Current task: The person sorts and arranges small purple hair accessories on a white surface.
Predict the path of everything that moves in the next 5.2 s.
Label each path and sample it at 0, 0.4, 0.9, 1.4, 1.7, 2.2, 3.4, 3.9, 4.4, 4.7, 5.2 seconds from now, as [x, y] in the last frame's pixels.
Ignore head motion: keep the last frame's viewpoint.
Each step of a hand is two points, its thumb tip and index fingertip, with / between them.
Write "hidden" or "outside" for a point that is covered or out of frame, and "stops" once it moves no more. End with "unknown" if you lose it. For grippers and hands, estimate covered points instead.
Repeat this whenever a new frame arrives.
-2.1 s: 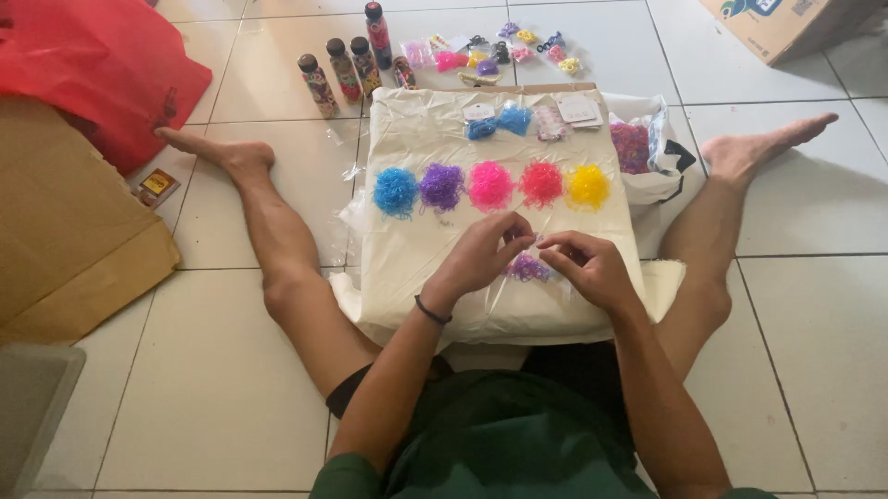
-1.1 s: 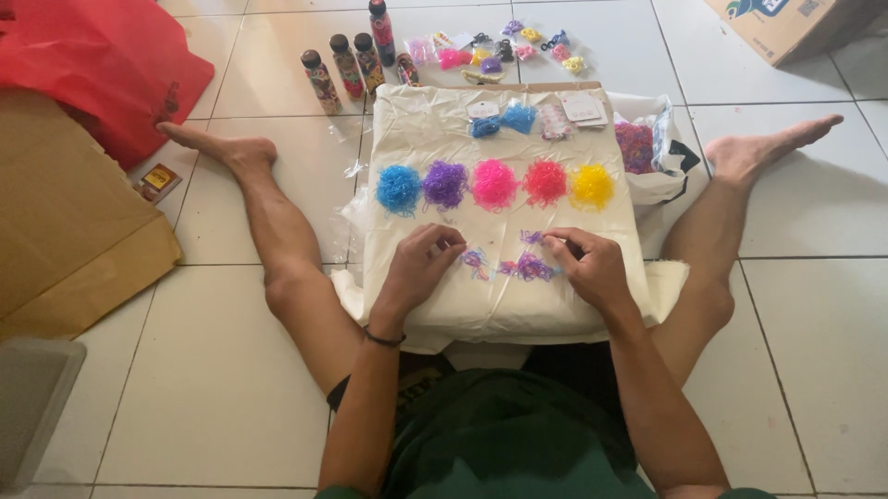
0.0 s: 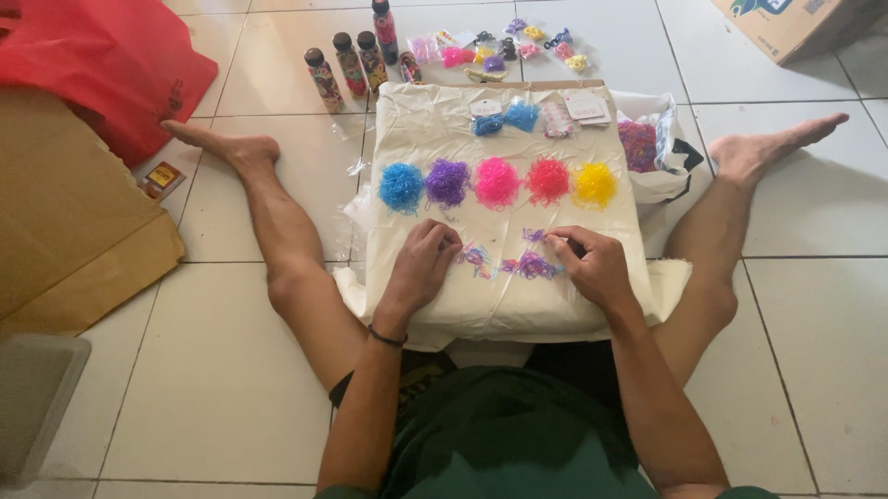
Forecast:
left hand: [459, 244]/[459, 244] [505, 233]/[502, 222] [459, 236]/[462, 231] [461, 255]/[460, 250] [459, 251]/[455, 249] [457, 252]/[454, 246] [500, 235]/[522, 229] [467, 255]/[470, 246] [471, 257]/[468, 253] [465, 251]/[464, 249] [508, 247]/[504, 244]
right hand: [551, 239]/[546, 233] [552, 239]/[548, 232] [552, 239]/[547, 233] [551, 238]/[546, 231] [551, 238]/[547, 232] [552, 238]/[548, 233] [551, 240]/[546, 233] [551, 239]/[546, 233] [550, 240]/[544, 234] [551, 240]/[545, 233] [539, 259]/[537, 240]

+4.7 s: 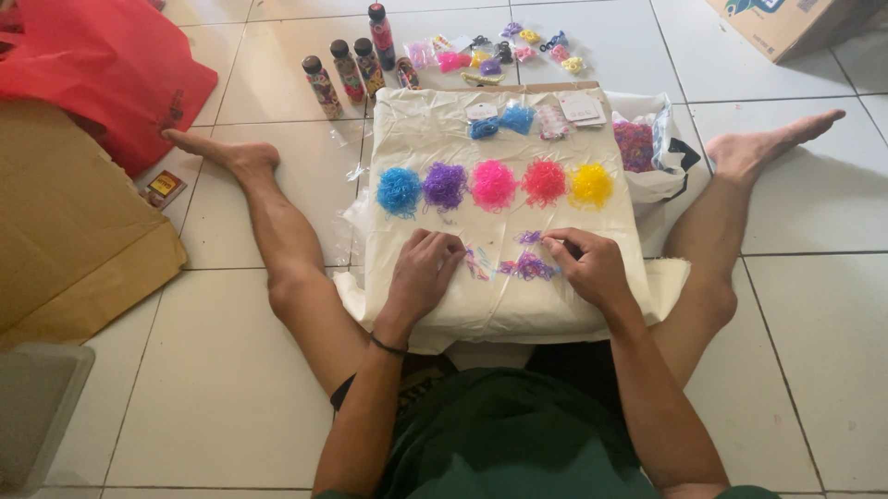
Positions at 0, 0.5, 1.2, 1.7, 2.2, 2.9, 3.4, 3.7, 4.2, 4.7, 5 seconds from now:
left hand: [463, 253]/[461, 252] [505, 249]/[501, 246] [519, 256]/[516, 252] [527, 258]/[522, 253] [517, 254]/[515, 251] [525, 264]/[522, 247] [514, 252]/[506, 251] [527, 230]/[530, 227] [528, 232]/[525, 230] [503, 230]/[502, 226] [472, 254]/[475, 246]
right hand: [548, 241]/[542, 234] [536, 260]/[533, 241] [532, 264]/[528, 250] [536, 264]/[531, 255] [534, 267]/[530, 258] [538, 264]/[535, 255] [549, 237]/[546, 232] stops

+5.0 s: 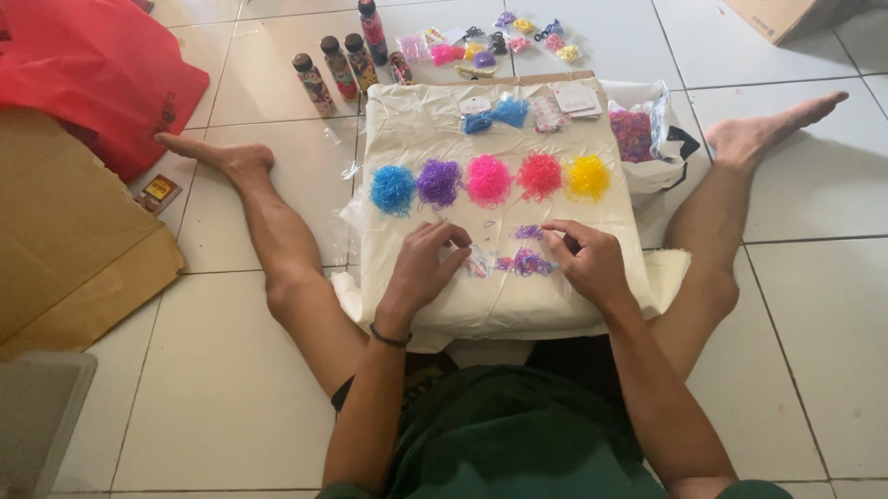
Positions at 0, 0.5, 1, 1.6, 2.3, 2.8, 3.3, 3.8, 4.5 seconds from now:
left hand: [468, 252]/[470, 243] [434, 261]/[435, 254] [457, 258]/[455, 255] [457, 246]/[456, 241] [462, 252]/[467, 249] [447, 238]/[449, 239] [444, 232]/[448, 233] [451, 242]/[455, 239] [458, 259]/[465, 259]

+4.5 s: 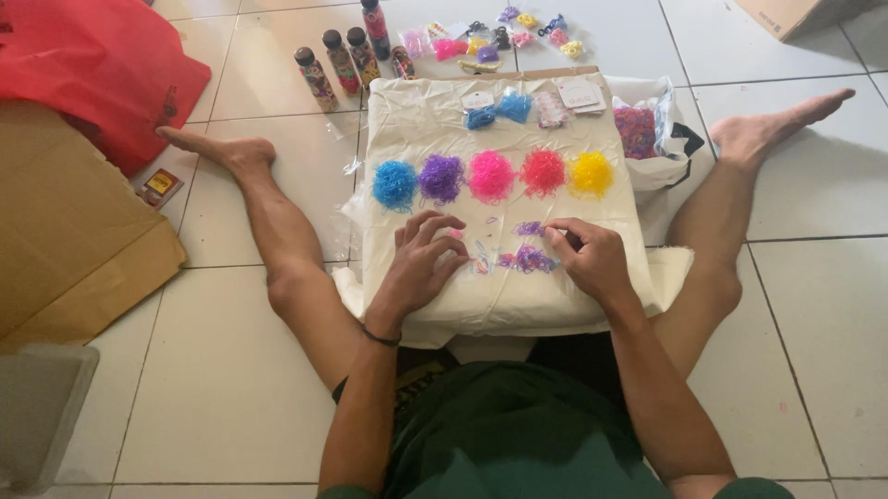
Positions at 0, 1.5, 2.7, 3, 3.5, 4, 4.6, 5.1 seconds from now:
left hand: [462, 256]/[469, 256] [446, 241]/[444, 236] [454, 242]/[450, 244] [509, 183]/[499, 182] [511, 179]/[511, 168] [511, 193]/[514, 187] [485, 216]/[483, 210] [532, 177]/[533, 169]

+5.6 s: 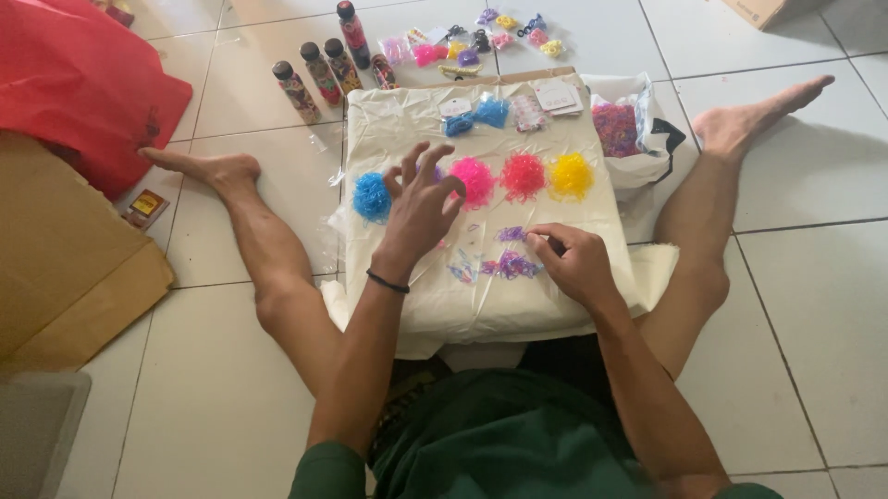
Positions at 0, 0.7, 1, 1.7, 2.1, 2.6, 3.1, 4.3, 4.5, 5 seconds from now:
left hand: [461, 202]/[460, 197] [474, 210]/[474, 208] [474, 202]/[469, 201] [476, 187]/[475, 177] [499, 172]/[492, 162] [490, 176]/[488, 166] [421, 224]/[424, 219] [441, 237]/[441, 233] [489, 253]/[486, 247] [516, 256]/[510, 251]
right hand: [531, 234]/[527, 229] [529, 236]/[527, 230] [529, 234]/[527, 231] [529, 232]/[527, 231] [532, 236]/[532, 231] [534, 237]/[529, 231] [519, 255]/[519, 248] [523, 256]/[520, 246] [521, 254]/[515, 248] [523, 254]/[522, 243]

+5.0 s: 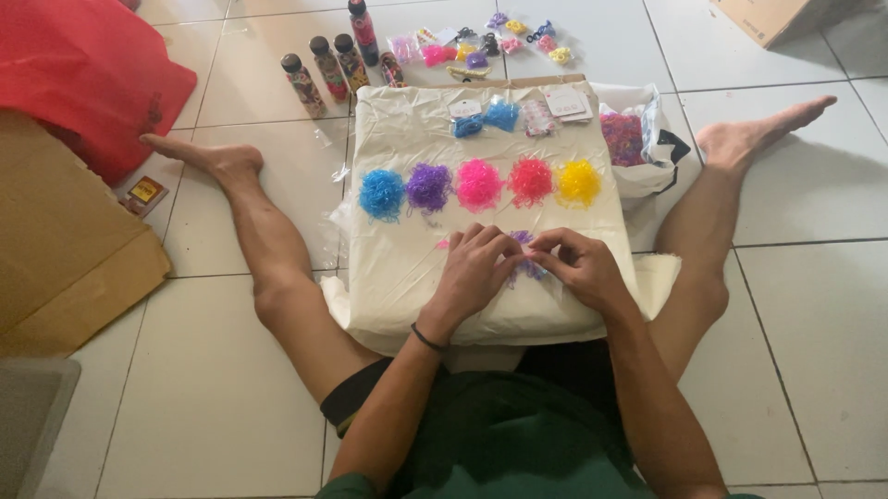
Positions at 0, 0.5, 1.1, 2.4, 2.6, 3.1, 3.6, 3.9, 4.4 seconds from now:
left hand: [523, 259]/[517, 254] [517, 251]/[510, 250] [498, 245]/[496, 241] [525, 257]/[520, 253] [517, 253]/[514, 248] [441, 238]/[441, 237] [477, 246]/[477, 241] [503, 260]/[507, 253] [504, 267]/[501, 260]

